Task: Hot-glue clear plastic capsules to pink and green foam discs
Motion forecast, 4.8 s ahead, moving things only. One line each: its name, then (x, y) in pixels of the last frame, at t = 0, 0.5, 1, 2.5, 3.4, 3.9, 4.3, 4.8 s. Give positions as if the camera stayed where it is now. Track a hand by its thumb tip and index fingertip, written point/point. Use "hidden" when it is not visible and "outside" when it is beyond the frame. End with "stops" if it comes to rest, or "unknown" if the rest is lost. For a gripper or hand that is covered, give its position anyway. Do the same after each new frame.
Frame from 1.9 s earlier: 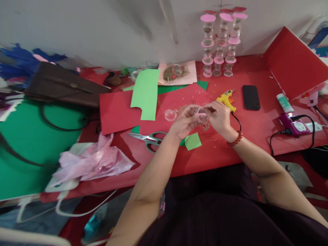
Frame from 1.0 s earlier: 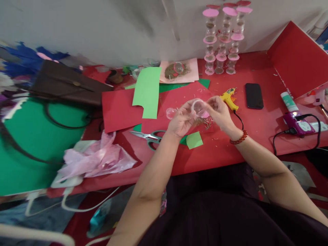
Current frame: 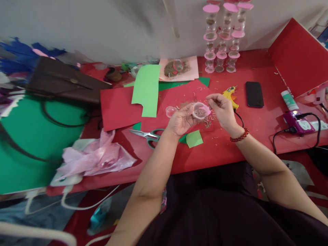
clear plastic capsule cup: (199, 111) (201, 119) (196, 104) (174, 96) (183, 97) (193, 103) (191, 103) (194, 105)
yellow hot glue gun: (230, 96) (230, 96) (230, 96) (227, 95) (236, 76) (228, 87) (222, 97) (219, 102)
left hand: (195, 107)/(201, 106) (196, 107)/(202, 112) (198, 110)/(196, 97) (171, 91)/(171, 92) (178, 90)/(181, 93) (190, 97)/(191, 97) (185, 97)/(190, 99) (188, 100)/(192, 100)
right hand: (206, 98)/(207, 101) (211, 98)/(212, 104) (202, 100)/(206, 108) (226, 106)/(227, 99) (229, 91)/(238, 91) (223, 100)/(221, 98) (219, 106)/(214, 108) (215, 109)/(214, 114)

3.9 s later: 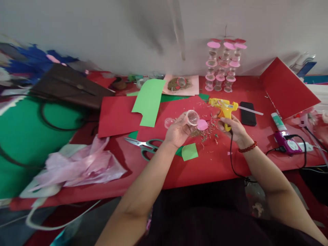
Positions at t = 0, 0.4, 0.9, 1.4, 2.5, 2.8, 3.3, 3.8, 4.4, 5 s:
yellow hot glue gun: (224, 107) (219, 115) (216, 120) (214, 120) (215, 120) (215, 120) (213, 121) stops
left hand: (190, 113)/(191, 112) (185, 111)/(189, 114) (188, 114)/(191, 114) (192, 119)/(193, 116) (191, 120)/(193, 116) (192, 120)/(193, 116) (191, 120)/(193, 115) (190, 118)/(191, 116) stops
right hand: (220, 118)/(218, 115) (216, 123)/(211, 124) (212, 125)/(210, 129) (209, 125)/(211, 130) (209, 125)/(212, 129) (208, 125)/(211, 130) (207, 127)/(206, 127) (206, 128)/(204, 127) (205, 130)/(205, 128) (204, 130)/(203, 127)

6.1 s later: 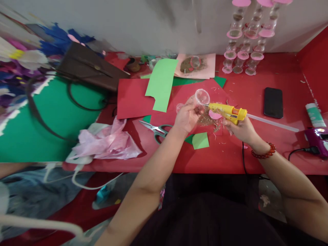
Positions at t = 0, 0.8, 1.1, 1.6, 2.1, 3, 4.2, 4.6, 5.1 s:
yellow hot glue gun: (229, 111) (230, 111) (231, 110) (232, 109) (233, 108) stops
left hand: (198, 101)/(199, 91) (197, 100)/(195, 86) (196, 100)/(195, 86) (195, 100)/(193, 85) (196, 99)/(195, 87) (197, 99)/(197, 91) (195, 97)/(198, 95) (194, 96)/(197, 94) (196, 95)/(198, 98)
right hand: (219, 120)/(217, 116) (221, 119)/(218, 113) (221, 118)/(218, 112) (221, 116)/(219, 112) (222, 114)/(224, 116) (224, 113)/(225, 115) (225, 112)/(227, 114) (222, 114)/(224, 116) (224, 113)/(224, 114)

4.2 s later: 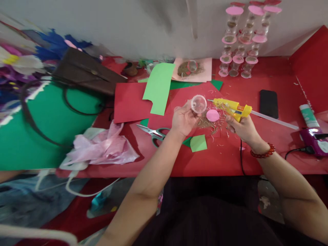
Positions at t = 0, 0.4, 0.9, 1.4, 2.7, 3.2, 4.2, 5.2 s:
clear plastic capsule cup: (198, 105) (198, 104) (199, 105) (200, 107) (199, 107) (197, 106) (192, 137) (198, 142)
yellow hot glue gun: (233, 108) (230, 110) (231, 109) (233, 109) (233, 110) (229, 111) (241, 128) (236, 127)
left hand: (192, 100)/(195, 98) (191, 99)/(194, 97) (193, 98)/(195, 101) (193, 101)/(196, 103) (194, 101)/(195, 103) (191, 98)/(193, 101) (192, 137)/(189, 128) (196, 146)/(198, 137)
right hand: (222, 115)/(224, 116) (219, 117)/(221, 118) (221, 116)/(221, 116) (220, 115)/(221, 115) (220, 116)/(221, 117) (218, 118)/(218, 116) (230, 99)/(232, 113) (226, 103)/(229, 115)

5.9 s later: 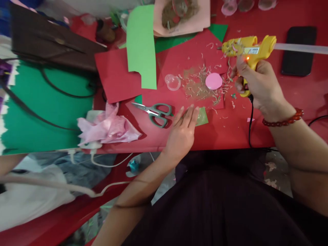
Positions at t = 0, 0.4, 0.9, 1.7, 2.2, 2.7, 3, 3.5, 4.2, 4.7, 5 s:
clear plastic capsule cup: (197, 116) (199, 115) (199, 114) (200, 112) (209, 94) (222, 67) (234, 72) (230, 73) (226, 73) stops
yellow hot glue gun: (249, 52) (255, 59) (253, 59) (255, 62) (260, 46) stops
small light green foam square: (202, 117) (202, 117) (202, 117) (202, 113) (191, 89) (227, 48) (239, 56) (230, 66) (227, 69) (224, 70) (225, 73)
left hand: (190, 124)/(200, 107) (191, 123)/(201, 107) (193, 119)/(200, 106) (192, 117)/(202, 106) (183, 92)/(181, 80) (219, 59)/(222, 60) (232, 56)/(228, 73) (233, 71)/(226, 63) (232, 73)/(224, 64) (231, 69)/(221, 66) (233, 72)/(225, 64)
right hand: (233, 55)/(238, 70) (251, 72)/(255, 61) (249, 71)/(253, 62) (256, 59)/(259, 56) (249, 54)/(250, 63) (232, 70)/(236, 41) (238, 61)/(230, 60) (222, 85)/(226, 70) (240, 61)/(237, 64) (241, 59)/(237, 67) (235, 68)/(236, 72)

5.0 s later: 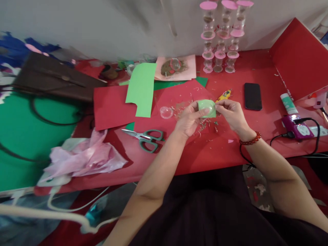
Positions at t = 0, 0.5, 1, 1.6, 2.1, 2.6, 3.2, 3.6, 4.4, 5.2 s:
clear plastic capsule cup: (207, 109) (210, 110) (209, 108) (207, 107) (212, 104) (207, 108) (206, 106) (210, 109) (211, 113) (213, 105)
small light green foam square: (207, 109) (210, 110) (208, 108) (207, 101) (212, 103) (206, 103) (206, 106) (210, 107) (211, 113) (213, 105)
left hand: (212, 109)/(207, 103) (209, 108)/(206, 102) (209, 107)/(204, 97) (212, 111)/(204, 103) (176, 87)/(201, 89) (213, 109)/(207, 102) (208, 105)/(205, 99) (213, 111)/(210, 102) (214, 116)/(213, 107) (207, 106)/(205, 108)
right hand: (213, 106)/(214, 108) (223, 95)/(222, 105) (211, 104)/(217, 113) (210, 107)/(213, 105) (215, 101)/(215, 102) (210, 106)/(209, 107) (212, 104)/(214, 108) (215, 106)/(217, 110) (215, 109)/(217, 112) (218, 101)/(218, 105)

